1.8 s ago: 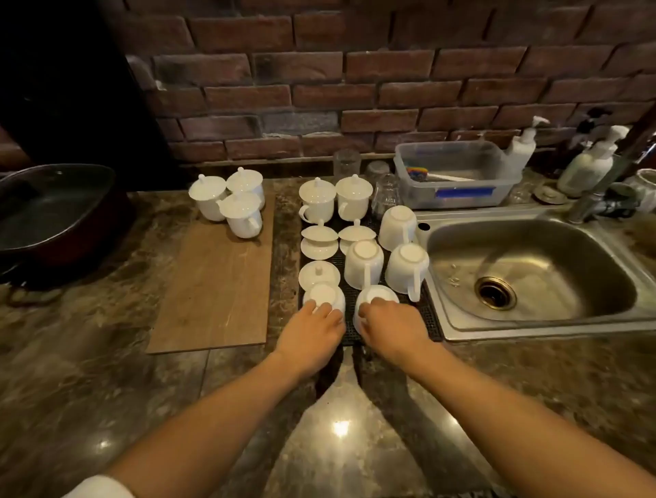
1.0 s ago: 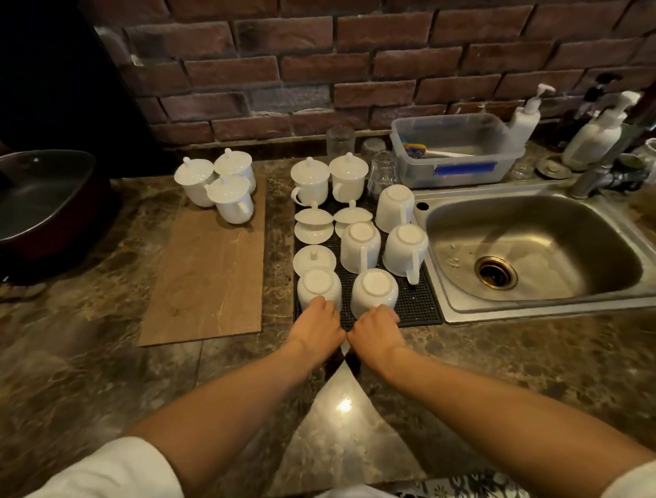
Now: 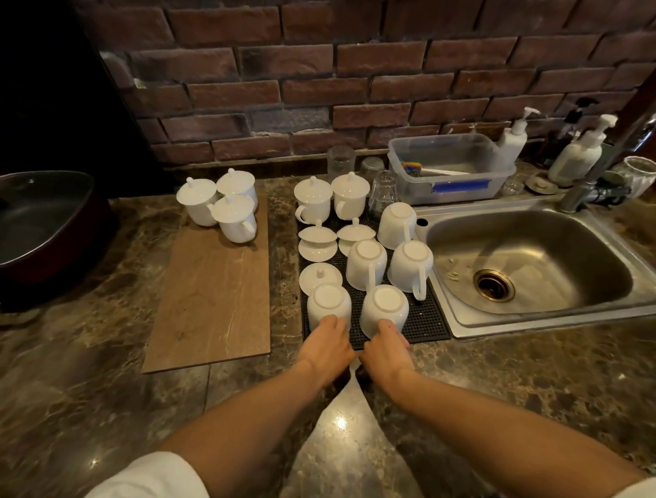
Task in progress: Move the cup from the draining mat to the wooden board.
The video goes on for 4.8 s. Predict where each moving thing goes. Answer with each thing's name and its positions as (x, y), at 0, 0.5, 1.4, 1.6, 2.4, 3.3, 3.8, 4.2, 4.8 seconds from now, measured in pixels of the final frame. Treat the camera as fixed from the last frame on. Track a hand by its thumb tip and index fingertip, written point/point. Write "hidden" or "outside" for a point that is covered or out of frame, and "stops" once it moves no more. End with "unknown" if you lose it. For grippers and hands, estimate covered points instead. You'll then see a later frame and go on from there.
white handled cup: (329, 306) (330, 307) (153, 248) (155, 242) (184, 232) stops
white handled cup: (384, 309) (380, 306) (240, 267) (235, 252) (223, 250) stops
left hand: (336, 352)/(337, 348) (333, 351)/(334, 343) (136, 255)/(142, 262) (136, 253)/(148, 263) (179, 247)/(186, 254) (182, 252)/(190, 253) (155, 250)/(157, 246) (304, 251)/(309, 247) (380, 290)/(380, 286)
right hand: (379, 351)/(392, 360) (379, 344)/(387, 350) (258, 258)/(258, 276) (252, 257)/(246, 270) (229, 270)/(217, 277) (224, 269)/(213, 275) (241, 263)/(237, 265) (316, 248)/(317, 257) (423, 289)/(424, 282)

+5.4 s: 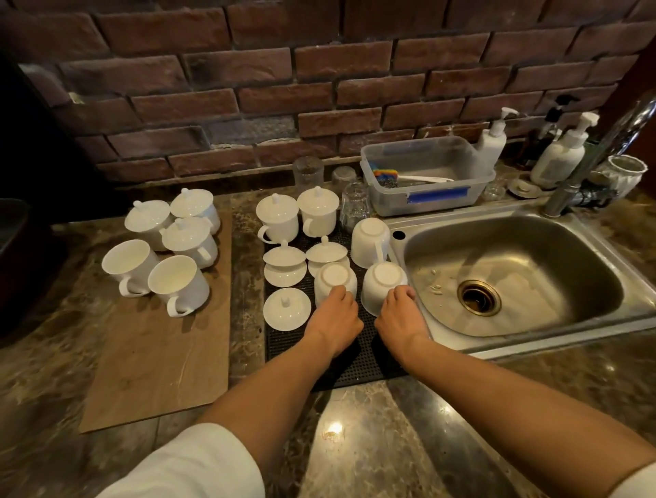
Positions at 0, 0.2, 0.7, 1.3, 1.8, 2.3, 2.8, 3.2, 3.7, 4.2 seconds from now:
white handled cup: (335, 282) (335, 282) (335, 284) (339, 278) (294, 278) (124, 319) (71, 333) (94, 330) (101, 324) (107, 320)
white handled cup: (384, 285) (384, 285) (384, 286) (401, 271) (408, 263) (247, 306) (164, 332) (169, 346) (163, 347) (165, 351)
left hand: (346, 322)/(343, 322) (341, 324)/(340, 323) (342, 324)/(340, 325) (337, 308)/(336, 307) (295, 281)/(283, 291) (69, 332)/(91, 350) (40, 347)/(60, 354) (78, 349)/(95, 358) (89, 343)/(108, 348) (95, 340)/(114, 345)
right hand: (392, 318)/(399, 314) (393, 318)/(399, 318) (392, 316)/(397, 318) (412, 297)/(412, 293) (399, 257)/(418, 274) (262, 289)/(266, 328) (167, 354)/(148, 387) (169, 373)/(148, 397) (165, 375)/(141, 401) (163, 376)/(139, 407)

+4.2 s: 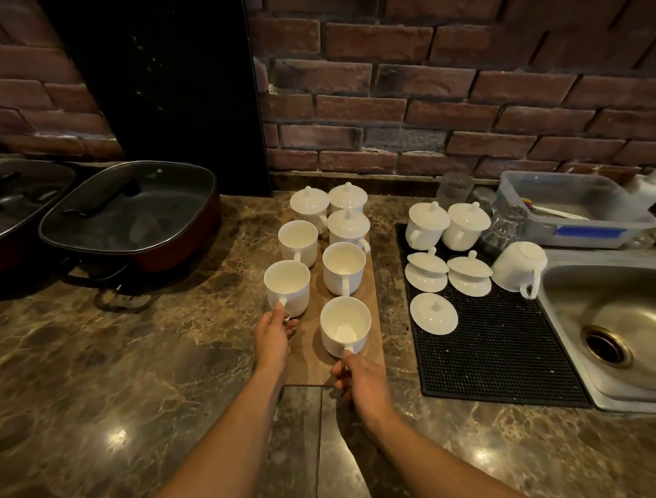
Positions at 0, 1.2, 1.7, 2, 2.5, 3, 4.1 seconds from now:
white handled cup: (519, 267) (519, 267) (519, 267) (519, 267) (519, 267) (520, 266) (563, 259)
left hand: (277, 303)/(288, 311) (300, 275)/(300, 271) (504, 286)/(495, 278) (519, 295)/(508, 287) (530, 313)/(515, 298) (494, 370)/(469, 340) (487, 375)/(461, 347)
right hand: (348, 349)/(333, 372) (421, 334)/(414, 342) (547, 300)/(544, 288) (545, 294)/(535, 282) (539, 292)/(536, 284) (537, 296)/(535, 289) (554, 261)/(564, 268)

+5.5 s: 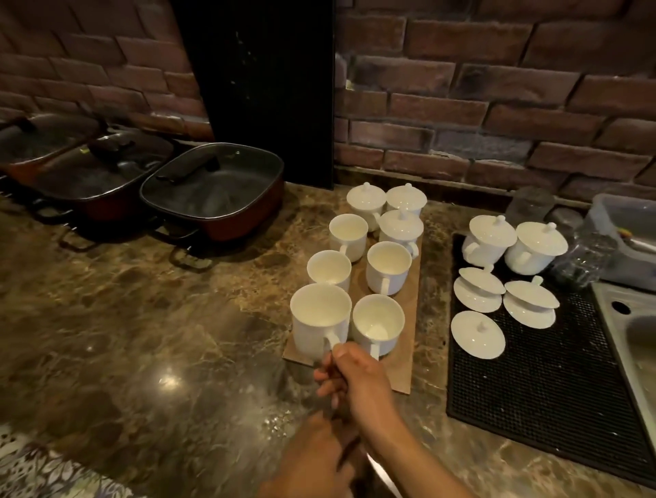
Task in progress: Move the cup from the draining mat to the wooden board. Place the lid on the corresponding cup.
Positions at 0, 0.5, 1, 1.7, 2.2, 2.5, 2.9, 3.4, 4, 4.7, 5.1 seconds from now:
white handled cup: (321, 320) (312, 331) stops
white knobbed cup lid: (479, 334) (479, 334) (479, 334) (479, 334) (479, 334) (479, 334) (479, 334) (479, 334) (485, 335) (501, 312) (478, 240)
white knobbed cup lid: (532, 293) (532, 293) (532, 293) (532, 293) (532, 293) (532, 293) (532, 293) (532, 293) (528, 292) (550, 294) (554, 265)
right hand: (335, 346)/(325, 366) (311, 366)/(295, 378) (299, 363)/(283, 372) (296, 362)/(281, 369) (308, 392)/(312, 371) (432, 408)/(432, 424) (586, 311)/(578, 319) (542, 282)/(547, 275) (537, 277)/(533, 281) (567, 279)/(559, 284) (576, 247)/(566, 257)

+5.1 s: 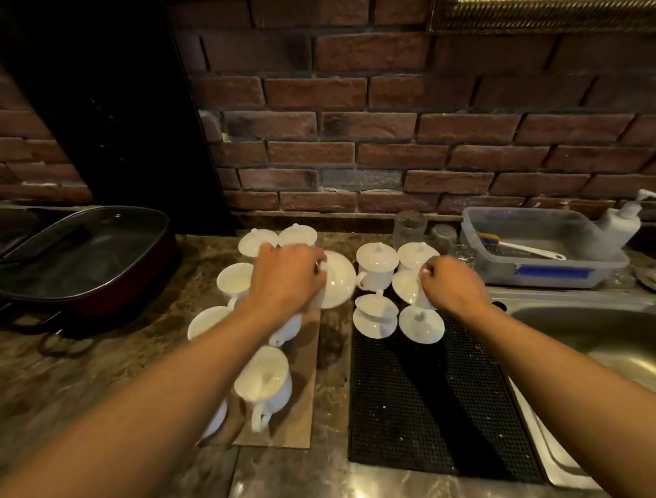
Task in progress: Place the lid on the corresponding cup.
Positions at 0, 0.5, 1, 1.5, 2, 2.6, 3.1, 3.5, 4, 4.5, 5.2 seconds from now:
white knobbed cup lid: (332, 279) (205, 243) (217, 261) (230, 271) (234, 274) stops
white knobbed cup lid: (414, 286) (330, 276) (273, 291) (268, 299) (271, 301) stops
left hand: (325, 260)/(326, 257) (194, 228)/(195, 216) (209, 247)/(212, 235) (224, 256)/(226, 245) (230, 264)/(233, 251) (233, 266)/(236, 255) (237, 267)/(239, 258) (240, 262)/(235, 243) (340, 264)/(340, 262) (377, 290)/(376, 287) (374, 293)/(379, 291)
right hand: (428, 268)/(425, 277) (338, 257)/(338, 259) (280, 275)/(283, 273) (277, 293)/(276, 278) (279, 296)/(279, 280) (280, 298)/(278, 281) (277, 299)/(276, 280) (269, 296)/(275, 272) (382, 308)/(387, 312) (433, 315)/(436, 304) (420, 315)/(422, 307)

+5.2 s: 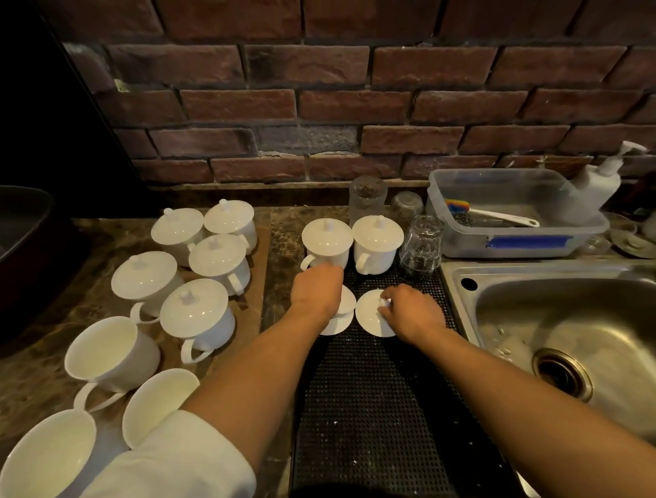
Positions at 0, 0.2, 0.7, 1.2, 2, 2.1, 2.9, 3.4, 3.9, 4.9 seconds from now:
white knobbed cup lid: (337, 300) (340, 298) (348, 292) (256, 253) (46, 317) (56, 323) (98, 344) (102, 347) (105, 346) (95, 347)
white knobbed cup lid: (379, 312) (380, 312) (395, 320) (380, 311) (189, 354) (175, 368) (167, 402) stops
left hand: (323, 281)/(331, 277) (327, 280)/(336, 273) (337, 278)/(338, 268) (239, 230)/(245, 219) (26, 297)/(30, 276) (35, 302)/(40, 285) (82, 326)/(88, 310) (91, 328)/(96, 316) (95, 328)/(100, 311) (291, 312)/(290, 308)
right hand: (379, 304)/(382, 292) (381, 302)/(383, 295) (403, 306)/(401, 305) (382, 297)/(385, 292) (172, 334)/(196, 336) (158, 351)/(180, 357) (146, 395)/(168, 389) (142, 393)/(166, 383) (144, 393)/(168, 377) (335, 313)/(343, 295)

